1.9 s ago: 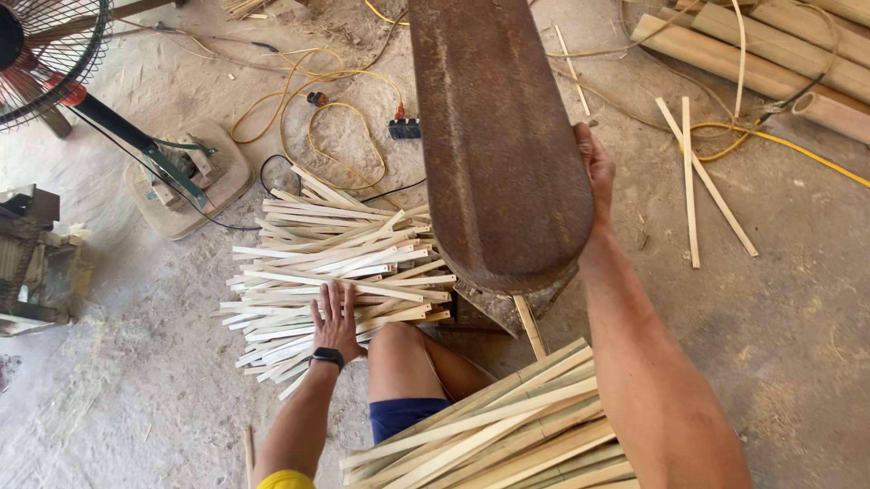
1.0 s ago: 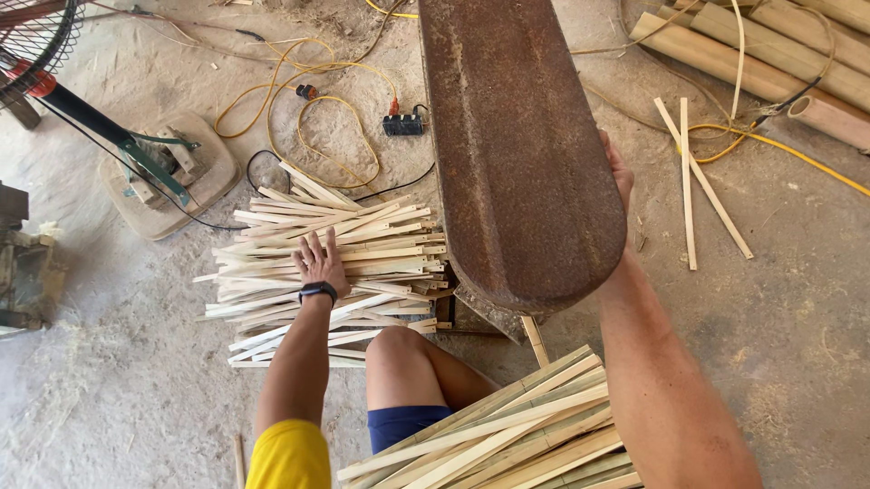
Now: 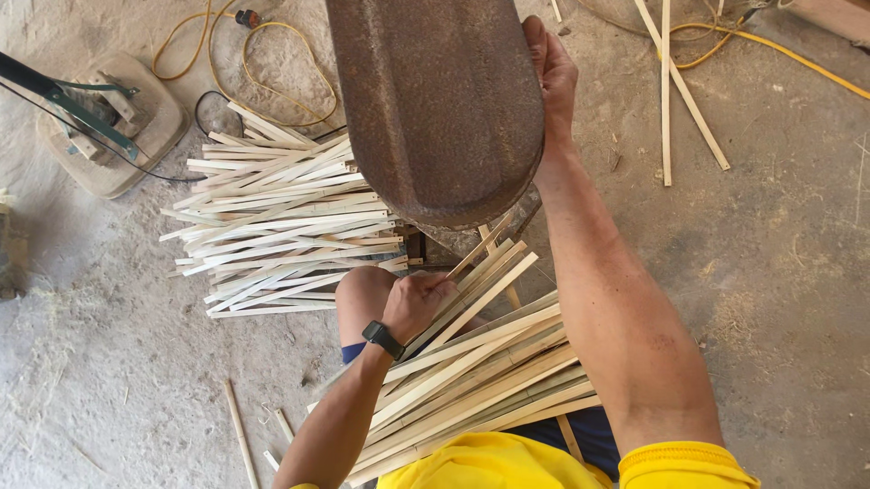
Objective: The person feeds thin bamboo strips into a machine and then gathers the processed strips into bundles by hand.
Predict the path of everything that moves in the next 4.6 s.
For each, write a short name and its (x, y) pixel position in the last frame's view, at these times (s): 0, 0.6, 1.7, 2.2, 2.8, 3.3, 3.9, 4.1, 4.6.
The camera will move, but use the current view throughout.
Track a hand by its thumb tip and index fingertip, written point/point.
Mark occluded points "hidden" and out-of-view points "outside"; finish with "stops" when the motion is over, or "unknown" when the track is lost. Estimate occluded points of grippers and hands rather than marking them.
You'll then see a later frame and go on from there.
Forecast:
black lever knob: hidden hidden (571, 113) (563, 142) (562, 145) (534, 43) stops
thin bamboo strip: (415, 306) (330, 259) (323, 252) (335, 254) (336, 250) (297, 294) (231, 441) stops
thin bamboo strip: hidden hidden hidden hidden hidden hidden (425, 315) (425, 312) (336, 261)
left hand: (449, 285)/(448, 277) (394, 249)/(393, 238) (400, 239)/(400, 229) (418, 226)/(412, 225) (420, 225)/(412, 227) (367, 249)/(365, 248) (367, 293)/(369, 282) (462, 274)/(457, 271) (414, 238)/(409, 231)
right hand: (535, 33)/(504, 40) (533, 31)/(505, 39) (581, 117)/(547, 105) (580, 145)/(546, 128) (577, 145)/(542, 132) (556, 36)/(517, 66) (561, 45)/(516, 60) stops

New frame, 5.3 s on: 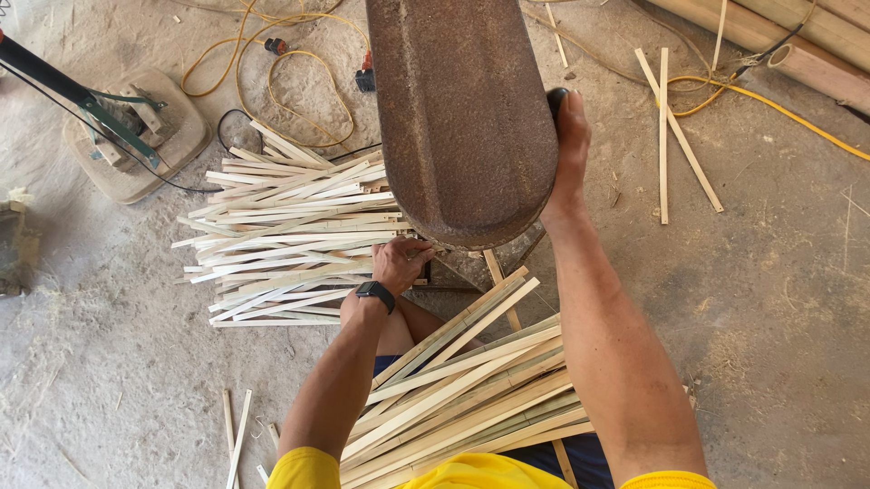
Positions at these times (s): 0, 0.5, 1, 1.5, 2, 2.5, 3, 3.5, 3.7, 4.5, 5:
black lever knob: (556, 99) (574, 173) (573, 173) (546, 85) (549, 77) (547, 78) (554, 91) (569, 148) (569, 156) (564, 124) hidden
thin bamboo strip: (343, 269) (342, 269) (343, 269) (311, 264) (311, 264) (311, 264) hidden hidden hidden hidden hidden
thin bamboo strip: hidden hidden (443, 333) (443, 333) (415, 323) (340, 269) (336, 268) (337, 269) (338, 269) (340, 270) (205, 435)
left hand: (433, 252)/(429, 247) (433, 253)/(429, 247) (433, 253)/(431, 249) (402, 258)/(396, 244) (455, 290)/(458, 289) (415, 256)/(416, 249) (417, 252)/(419, 245) (418, 253)/(420, 246) (419, 252)/(420, 246) (420, 251)/(421, 245) (252, 353)/(248, 347)
right hand: (554, 107)/(535, 126) (593, 177)/(558, 162) (578, 167)/(550, 165) (565, 83)/(518, 92) (565, 82)/(517, 88) (562, 84)/(515, 94) (570, 98)/(525, 113) (590, 157)/(549, 144) (589, 165)/(551, 151) (570, 124)/(535, 143) (553, 86)/(509, 105)

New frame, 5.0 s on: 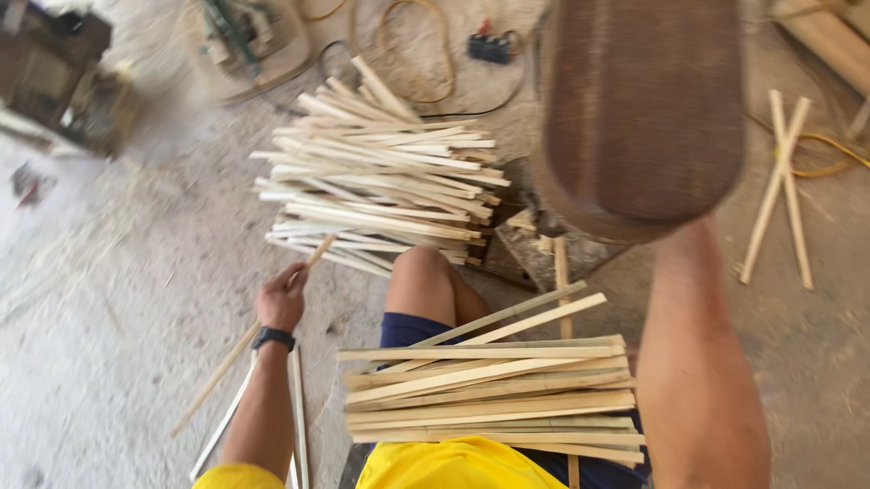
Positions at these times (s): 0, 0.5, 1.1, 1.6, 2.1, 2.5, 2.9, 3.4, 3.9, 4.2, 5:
black lever knob: hidden hidden hidden hidden (741, 144) (737, 175) (724, 198) (713, 217) (720, 92) (730, 86) (726, 85)
thin bamboo strip: (254, 333) (241, 370) stops
thin bamboo strip: (483, 322) (479, 329) (410, 258) (412, 226) (413, 227) (415, 226) (416, 226) (416, 226) (419, 228) (385, 218) (385, 218)
left hand: (306, 274)/(303, 268) (469, 302)/(469, 290) (489, 257)/(493, 251) (500, 236)/(500, 228) (501, 237)/(500, 231) (502, 236)/(501, 229) (502, 237)/(501, 230) (501, 237)/(500, 230) (489, 233)/(490, 227) (491, 256)/(489, 241) (516, 283)/(525, 266)
right hand: (715, 96)/(652, 105) (712, 100)/(650, 105) (722, 103)/(664, 102) (715, 113)/(659, 106) (748, 172)/(694, 140) (743, 203)/(700, 169) (741, 218)/(708, 186) (719, 232)/(704, 197) (733, 97)/(708, 90) (738, 93)/(706, 85) (734, 94)/(705, 83)

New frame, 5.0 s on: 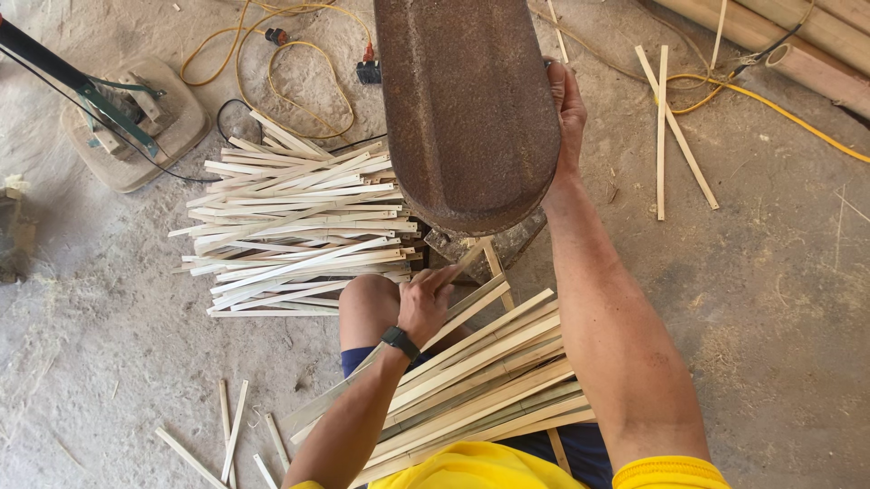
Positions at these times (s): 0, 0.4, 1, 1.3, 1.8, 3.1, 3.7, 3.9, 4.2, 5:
black lever knob: (548, 64) (547, 62) (560, 83) (578, 139) (569, 157) (547, 74) (547, 76) (548, 77) (549, 78) (569, 139)
thin bamboo strip: (401, 326) (344, 290) (337, 258) (336, 257) (333, 256) (333, 255) (310, 261) (310, 261) (310, 261) hidden
thin bamboo strip: hidden (422, 331) (422, 331) (422, 331) (422, 331) (422, 331) (409, 339) (392, 321) (341, 272) (336, 260)
left hand: (449, 285)/(453, 266) (418, 261)/(420, 251) (421, 245)/(423, 239) (422, 245)/(424, 237) (428, 237)/(426, 233) (405, 248)/(406, 247) (464, 297)/(464, 295) (447, 278)/(453, 275) (425, 245)/(420, 242) (431, 241)/(422, 239)
right hand: (556, 70)/(532, 66) (555, 69)/(529, 65) (552, 92)/(531, 87) (596, 147)/(565, 126) (582, 166)/(560, 149) (567, 70)/(527, 91) (567, 73)/(527, 93) (568, 75)/(528, 91) (568, 73)/(530, 89) (576, 145)/(550, 134)

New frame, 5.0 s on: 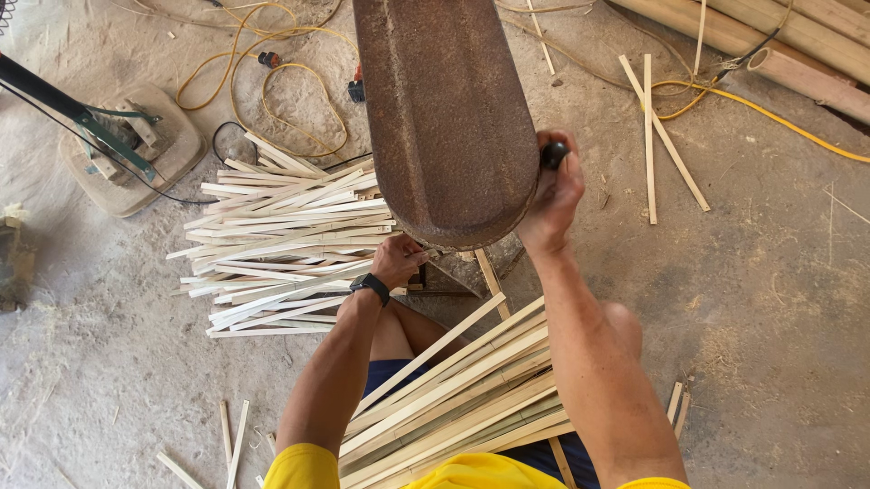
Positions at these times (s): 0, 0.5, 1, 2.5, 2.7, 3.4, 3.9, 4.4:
black lever knob: (553, 153) (556, 191) (531, 103) (533, 97) (530, 100) (551, 143) (551, 153) (551, 160)
thin bamboo strip: (426, 356) (426, 356) (426, 356) (355, 283) (341, 278) stops
right hand: (560, 159)/(535, 149) (568, 199)/(549, 178) (546, 106)/(518, 128) (551, 98)/(505, 111) (549, 98)/(505, 116) (563, 150)/(531, 149) (570, 161)/(534, 148) (571, 165)/(531, 158)

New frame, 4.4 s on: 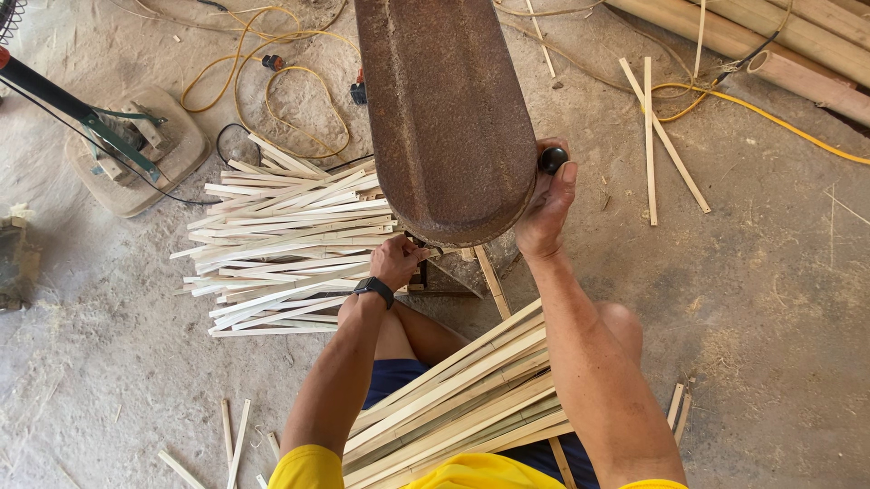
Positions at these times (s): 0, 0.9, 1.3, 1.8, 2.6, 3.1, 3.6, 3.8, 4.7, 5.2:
black lever knob: (552, 160) (554, 172) (556, 184) (555, 200) (529, 85) (529, 86) (528, 90) (532, 93) (552, 160) (557, 167)
thin bamboo strip: (337, 276) (338, 276) (338, 276) (338, 277) (311, 283) (311, 283) hidden hidden hidden hidden
thin bamboo strip: hidden hidden hidden (455, 357) (455, 357) (367, 327) (336, 279) stops
left hand: (427, 250)/(413, 254) (427, 251)/(412, 254) (428, 251)/(413, 254) (428, 251)/(414, 254) (458, 314)/(451, 310) (426, 295)/(429, 285) (407, 263)/(405, 255) (410, 262)/(407, 254) (423, 253)/(414, 257) (426, 252)/(417, 257)
right hand: (572, 166)/(532, 159) (570, 181)/(536, 167) (572, 192)/(541, 172) (565, 204)/(538, 193) (543, 90)/(496, 111) (542, 92)/(501, 108) (539, 98)/(497, 115) (543, 103)/(501, 117) (566, 171)/(530, 155) (573, 180)/(537, 156)

